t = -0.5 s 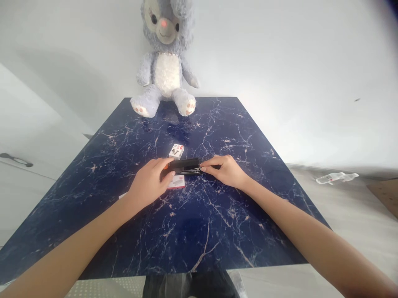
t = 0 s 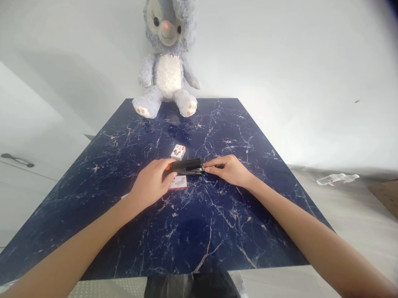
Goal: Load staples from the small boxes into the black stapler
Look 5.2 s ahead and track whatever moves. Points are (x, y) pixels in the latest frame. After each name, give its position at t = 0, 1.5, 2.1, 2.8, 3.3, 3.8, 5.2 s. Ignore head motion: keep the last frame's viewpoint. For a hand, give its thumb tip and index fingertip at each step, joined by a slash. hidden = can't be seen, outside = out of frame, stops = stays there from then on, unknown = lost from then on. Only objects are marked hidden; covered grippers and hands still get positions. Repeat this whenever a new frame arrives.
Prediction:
black stapler: (186, 166) (198, 166) stops
red and white staple box: (178, 182) (182, 194) (185, 175) (183, 172) (185, 172) (185, 172) (184, 181)
red and white staple box: (125, 196) (125, 196) hidden hidden hidden (149, 204) (185, 168)
left hand: (174, 172)/(175, 162) (178, 198)/(185, 188) (173, 182)/(178, 166) (186, 184)/(187, 172) (178, 184)/(180, 161) (149, 216)/(158, 189) (182, 160)/(182, 140)
right hand: (207, 168)/(203, 166) (212, 163)/(205, 149) (207, 173)/(199, 155) stops

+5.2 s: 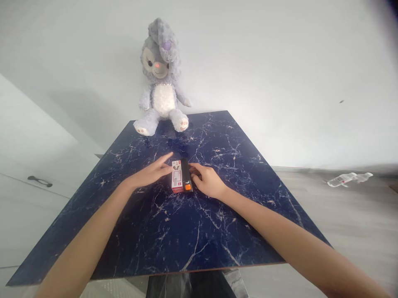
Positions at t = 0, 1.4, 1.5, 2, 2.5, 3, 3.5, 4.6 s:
black stapler: (186, 175) (248, 147) (252, 145) stops
red and white staple box: (177, 190) (241, 157) (244, 155) stops
red and white staple box: (177, 178) (240, 149) (243, 148) stops
small white box with black print: (176, 165) (240, 139) (239, 139) (236, 141) stops
left hand: (172, 171)/(173, 154) (210, 163)/(211, 154) (183, 163)/(184, 156) (165, 169)/(163, 176) (165, 171)/(154, 182) (167, 172)/(155, 182) (167, 167)/(156, 177) (165, 166)/(154, 175)
right hand: (195, 176)/(187, 167) (246, 139)/(254, 126) (224, 150)/(227, 134) (193, 183)/(188, 172) (195, 180)/(188, 174) (201, 178)/(188, 172) (201, 177)/(187, 172) (197, 173)/(188, 174)

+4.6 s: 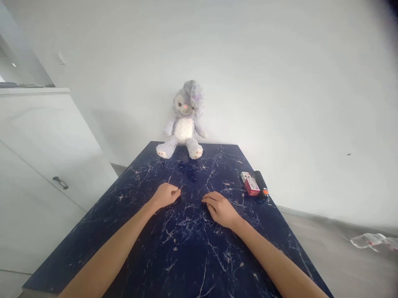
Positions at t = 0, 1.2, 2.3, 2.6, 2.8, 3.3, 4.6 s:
black stapler: (261, 185) (259, 180) (164, 180) (162, 182) stops
red and white staple box: (253, 192) (252, 191) hidden hidden hidden (145, 189) (145, 189)
red and white staple box: (252, 185) (252, 184) (155, 181) (152, 181) (151, 181) (147, 178) (149, 179)
small white box with black print: (246, 176) (245, 177) (159, 176) stops
left hand: (179, 190)/(169, 197) (179, 196)/(170, 203) (149, 181)/(153, 179) (152, 188)/(151, 178) (151, 189)/(151, 179) (143, 182)/(143, 176) (142, 184)/(144, 179)
right hand: (209, 203)/(200, 202) (260, 183)/(270, 179) (160, 184)/(171, 174) (173, 180)/(171, 170) (173, 180)/(170, 169) (176, 182)/(170, 179) (177, 178)/(173, 174)

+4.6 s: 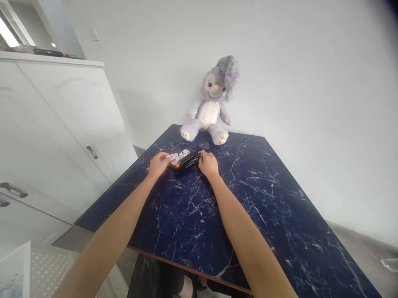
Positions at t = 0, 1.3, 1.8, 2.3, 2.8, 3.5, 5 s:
red and white staple box: (172, 156) (170, 157) (172, 160) (177, 151) (182, 153) stops
left hand: (168, 159)/(169, 155) (166, 159)/(168, 155) (175, 161)/(175, 164) (173, 153)/(174, 149) (177, 154)/(177, 150) stops
right hand: (203, 158)/(198, 154) (201, 155)/(199, 154) (210, 153)/(207, 148) (210, 154)/(208, 152) (206, 149)/(204, 152) (191, 144)/(191, 148) (191, 150)/(190, 149)

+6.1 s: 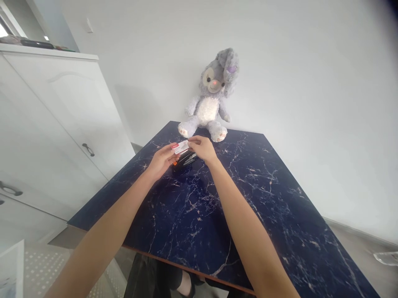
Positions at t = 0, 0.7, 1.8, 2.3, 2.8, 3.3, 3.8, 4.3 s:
red and white staple box: (181, 147) (165, 155) (169, 155) (166, 156) (166, 156) (166, 156) (166, 156) (178, 162)
left hand: (175, 150)/(177, 145) (163, 154)/(160, 154) (173, 155)/(174, 153) (209, 187)/(211, 176) (210, 186)/(211, 176) (209, 186)/(211, 176) (199, 172)/(202, 168) unknown
right hand: (189, 143)/(187, 142) (202, 154)/(201, 148) (199, 170)/(197, 159) (222, 181)/(226, 172) stops

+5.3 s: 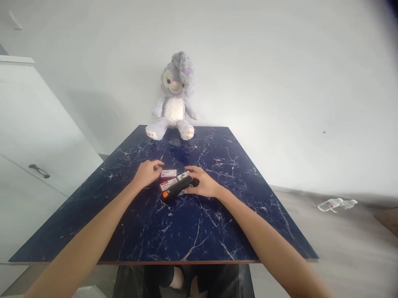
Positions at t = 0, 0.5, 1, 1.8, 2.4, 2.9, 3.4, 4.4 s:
black stapler: (178, 188) (182, 174) (185, 173) (185, 171) (186, 171) (186, 168) stops
red and white staple box: (169, 184) (170, 164) stops
red and white staple box: (169, 174) (143, 174) (146, 175) (152, 176) (157, 176) (174, 178) (178, 179) (172, 175)
small white box with black print: (183, 175) (186, 164) stops
left hand: (160, 169)/(164, 167) (171, 172)/(173, 173) (171, 176)/(172, 174) (159, 164)/(161, 163) (157, 182)/(160, 176) (171, 178)/(180, 175) (172, 178)/(178, 175) (167, 171)/(170, 167)
right hand: (185, 192)/(182, 180) (189, 178)/(194, 177) (193, 178)/(196, 176) (207, 175)/(206, 172) (204, 172)/(202, 168) (182, 187)/(178, 182) (183, 185)/(181, 175) (186, 182)/(183, 178)

